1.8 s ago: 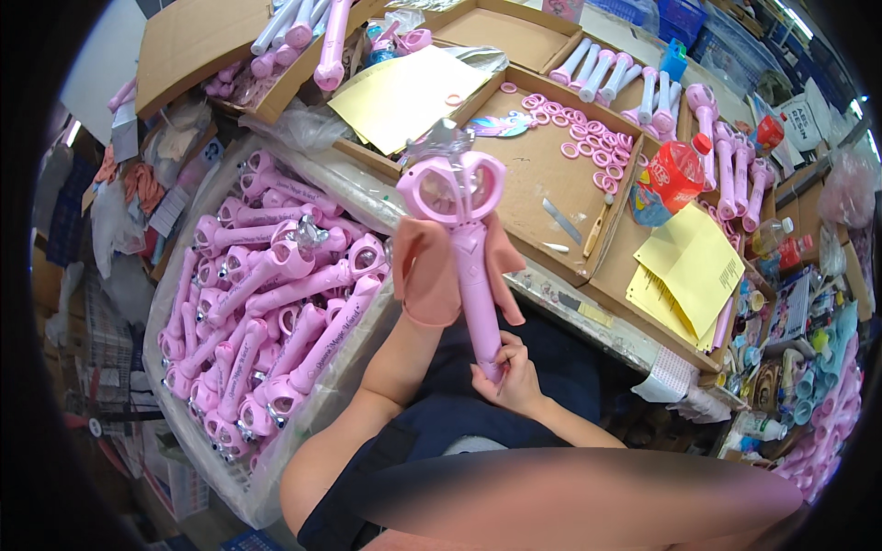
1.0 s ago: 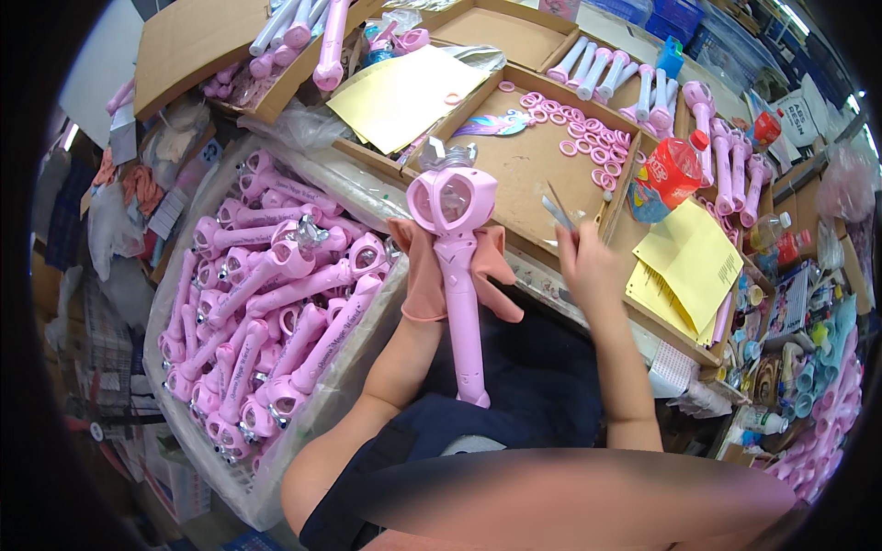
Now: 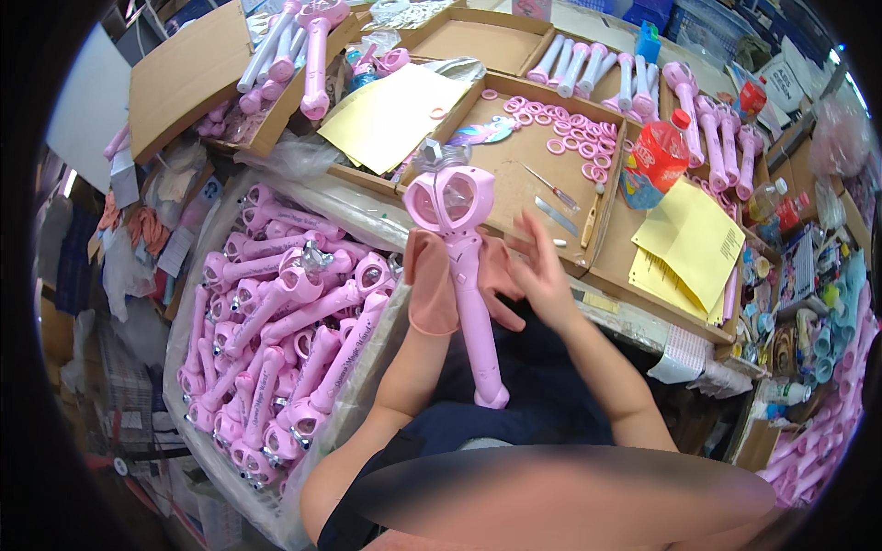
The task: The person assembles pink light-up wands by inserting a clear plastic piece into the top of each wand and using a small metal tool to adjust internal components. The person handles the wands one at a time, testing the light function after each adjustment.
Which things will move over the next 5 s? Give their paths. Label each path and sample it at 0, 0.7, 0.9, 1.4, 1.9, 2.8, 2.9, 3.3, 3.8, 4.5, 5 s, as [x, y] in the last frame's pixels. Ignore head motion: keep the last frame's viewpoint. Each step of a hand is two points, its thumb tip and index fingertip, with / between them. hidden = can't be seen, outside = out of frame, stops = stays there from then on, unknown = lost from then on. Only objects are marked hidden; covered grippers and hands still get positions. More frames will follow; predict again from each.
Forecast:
pink light-up wand: [464, 262] [458, 244] [456, 243] [472, 259] [452, 253] [452, 258] [453, 253] [458, 261] [450, 273] [466, 270] [463, 264]
small metal screwdriver: [554, 189] [554, 189] [554, 189] [554, 189] [554, 189] [554, 189] [554, 189] [554, 189] [557, 184] [514, 263] [529, 260]
salmon-pink wiping cloth: [444, 281] [435, 283] [431, 279] [451, 295] [422, 266] [423, 271] [423, 267] [437, 294] [431, 296] [439, 299] [437, 300]
left hand: [450, 232]/[476, 229] [482, 268]/[476, 260] [473, 268]/[472, 256] [484, 272]/[499, 262] [426, 228]/[470, 249] [422, 219]/[480, 233] [419, 218]/[478, 229] [473, 283]/[482, 281] [439, 244]/[480, 250] [469, 245]/[498, 243] [475, 251]/[486, 239]
right hand: [501, 270]/[518, 217] [479, 365]/[491, 333] [477, 366]/[489, 333] [516, 203]/[517, 179] [468, 387]/[477, 349] [473, 386]/[481, 353] [474, 384]/[483, 352] [483, 382]/[487, 358] [563, 195]/[574, 186] [548, 285]/[542, 266] [543, 271]/[540, 258]

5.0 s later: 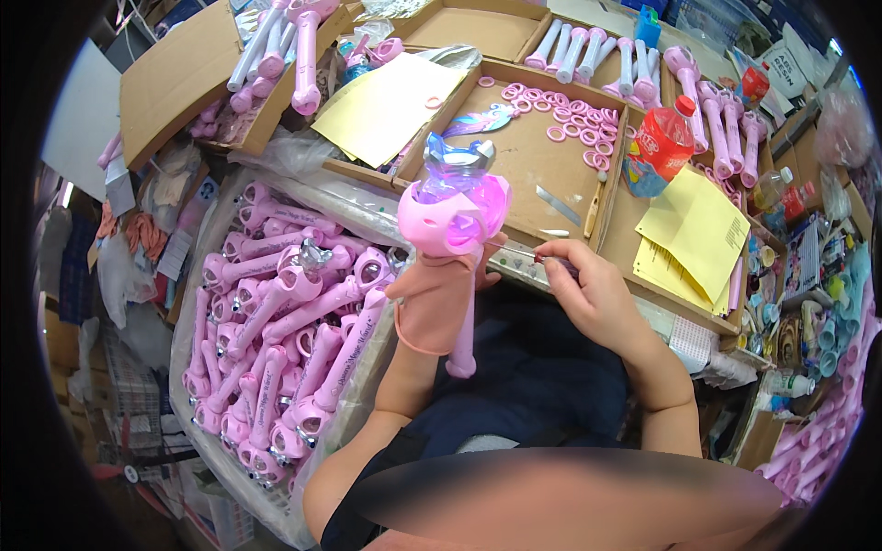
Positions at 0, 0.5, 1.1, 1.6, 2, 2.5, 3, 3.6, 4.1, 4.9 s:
pink light-up wand: [463, 259] [462, 272] [466, 273] [469, 272] [437, 238] [466, 228] [466, 233] [461, 251] [468, 241] [472, 241]
small metal screwdriver: [531, 255] [532, 264] [532, 271] [532, 273] hidden hidden hidden hidden hidden hidden
salmon-pink wiping cloth: [437, 296] [432, 306] [437, 309] [438, 309] [423, 266] [464, 287] [466, 287] [440, 270] [461, 280] [466, 292]
left hand: [475, 245]/[486, 232] [469, 256]/[484, 242] [481, 253]/[485, 241] [484, 258]/[491, 243] [486, 247]/[458, 207] [475, 248]/[488, 228] [490, 248]/[501, 242] [443, 222]/[493, 224] [500, 271]/[510, 251] [499, 260]/[510, 249]
right hand: [546, 266]/[543, 252] [542, 275]/[537, 265] [540, 278]/[541, 273] [544, 286]/[552, 274] [486, 358]/[512, 337] [487, 348]/[515, 332] [488, 349]/[515, 334] [488, 359]/[514, 344] [492, 356]/[518, 342] [496, 359]/[520, 340]

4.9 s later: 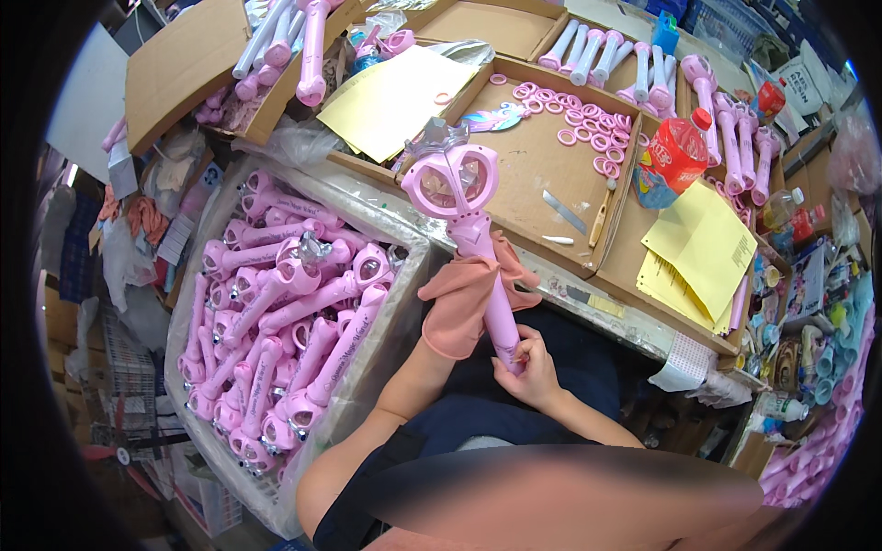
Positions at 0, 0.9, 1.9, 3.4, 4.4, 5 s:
pink light-up wand: [474, 245] [403, 188] [413, 92] stops
pink light-up wand: [274, 287] [274, 287] [276, 294] [446, 252] [533, 231] [559, 224]
salmon-pink wiping cloth: [464, 298] [357, 263] [399, 342] [426, 269] [490, 326] [500, 384]
left hand: [500, 267]/[513, 255] [384, 234]/[381, 224] [439, 300]/[461, 297] [472, 248]/[484, 244] [532, 326]/[533, 326] [529, 374]/[529, 367]
right hand: [491, 363]/[517, 346] [454, 308]/[469, 235] [329, 289]/[290, 250] [516, 347]/[525, 330] [531, 232]/[529, 201] [616, 162]/[546, 147]

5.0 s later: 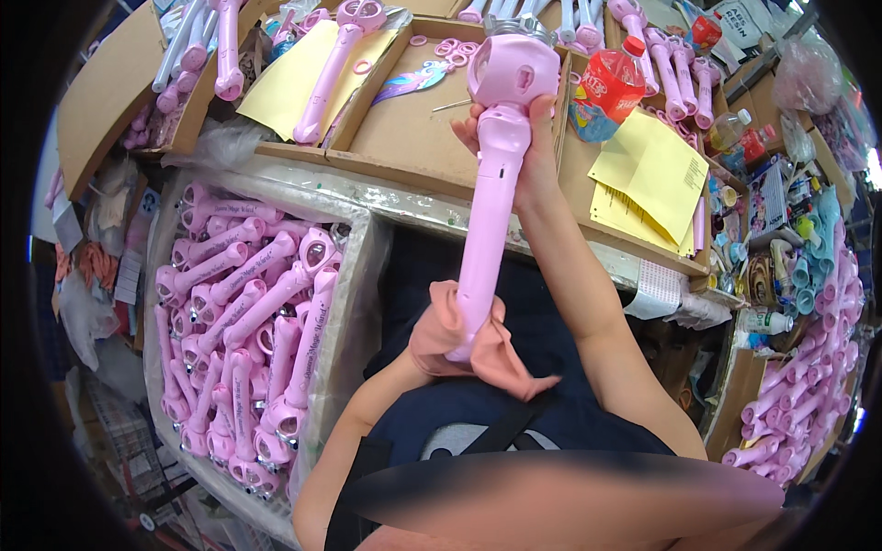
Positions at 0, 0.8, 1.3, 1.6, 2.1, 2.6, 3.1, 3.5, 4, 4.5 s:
pink light-up wand: [499, 165] [478, 167] [493, 177] [484, 190] [490, 155] [450, 241] [458, 263] [455, 270] [457, 255] [455, 256]
salmon-pink wiping cloth: [471, 343] [444, 312] [454, 319] [453, 303] [456, 319] [379, 278] [362, 252] [361, 237] [374, 251] [384, 284]
left hand: [499, 327]/[498, 319] [500, 288]/[494, 284] [471, 273]/[494, 285] [495, 273]/[502, 285] [475, 267]/[504, 274] [407, 225]/[391, 194] [425, 212]/[380, 184] [409, 199]/[410, 173] [357, 183]/[407, 167] [417, 223]/[381, 200]
right hand: [549, 94]/[474, 93] [447, 168]/[460, 157] [481, 146]/[468, 152] [465, 166]/[467, 189] [502, 93]/[472, 103] [447, 269]/[452, 210] [467, 280]/[473, 216] [455, 299]/[458, 242] [459, 272]/[472, 273] [457, 285]/[475, 274]

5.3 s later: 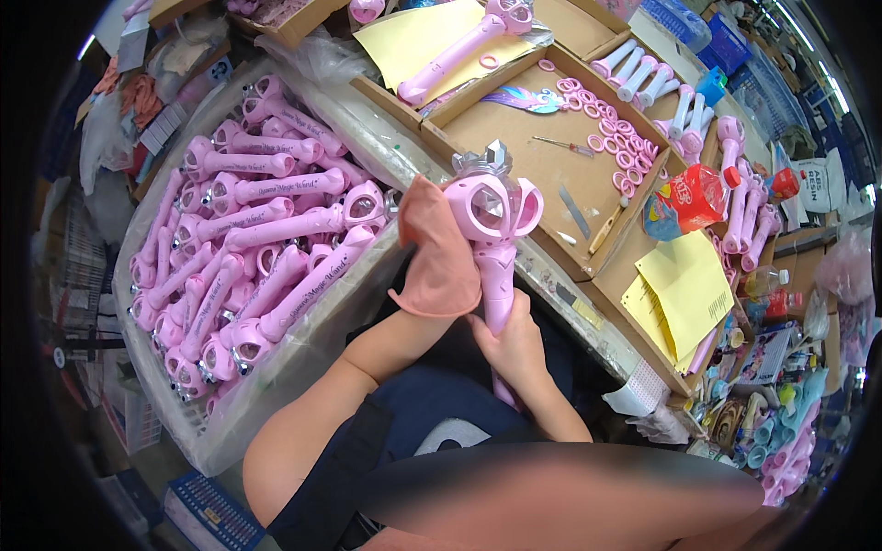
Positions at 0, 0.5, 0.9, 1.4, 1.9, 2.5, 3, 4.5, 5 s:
pink light-up wand: [495, 273] [490, 282] [499, 272] [525, 252] [513, 258] [478, 232] [467, 236] [480, 250] [471, 248]
salmon-pink wiping cloth: [437, 255] [443, 239] [440, 252] [460, 253] [451, 257] [444, 258] [441, 253] [440, 261] [437, 261]
left hand: [426, 180]/[496, 189] [467, 172]/[514, 182] [430, 176]/[507, 178] [497, 218]/[525, 211] [528, 261]/[537, 222] [492, 229]/[489, 224] [476, 201]/[475, 236] [507, 270]/[498, 255] [501, 280]/[485, 266]
right hand: [470, 319]/[508, 292] [474, 343]/[471, 314] [508, 323]/[481, 297] [505, 289]/[503, 265] [495, 302]/[494, 262] [494, 370]/[488, 373] [580, 462]/[602, 451] [506, 213]/[544, 153] [578, 194]/[558, 172]

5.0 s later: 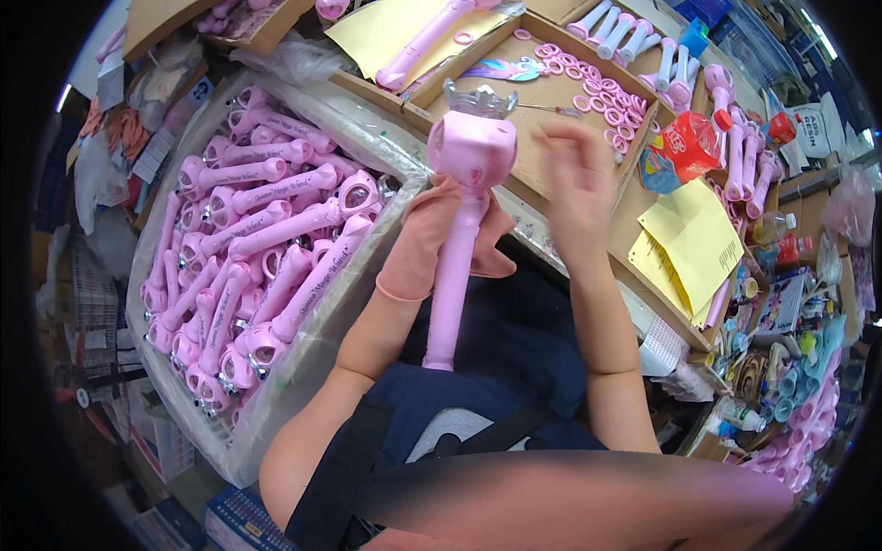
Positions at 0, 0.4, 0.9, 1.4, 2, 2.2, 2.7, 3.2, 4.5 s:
pink light-up wand: [466, 220] [443, 222] [430, 217] [422, 216] [403, 212] [396, 220] [414, 209] [431, 219] [452, 217]
small metal screwdriver: [553, 109] [553, 109] [553, 109] [553, 109] [553, 109] [551, 109] [487, 196] [506, 216] [520, 203]
salmon-pink wiping cloth: [434, 237] [422, 227] [410, 227] [402, 224] [384, 226] [379, 238] [392, 227] [403, 238] [413, 239]
left hand: [500, 248]/[482, 235] [420, 167]/[459, 168] [376, 159]/[419, 154] [397, 173]/[407, 163] [351, 168]/[400, 157] [361, 168]/[420, 166] [390, 167]/[411, 158] [403, 169]/[451, 165] [460, 230]/[447, 223]
right hand: [559, 147]/[538, 130] [763, 372]/[693, 439] [713, 300]/[655, 396] [521, 283]/[502, 309] [574, 125]/[564, 111] [568, 104]/[567, 95] [527, 211]/[517, 188] [529, 224]/[516, 197] [528, 219]/[540, 210]

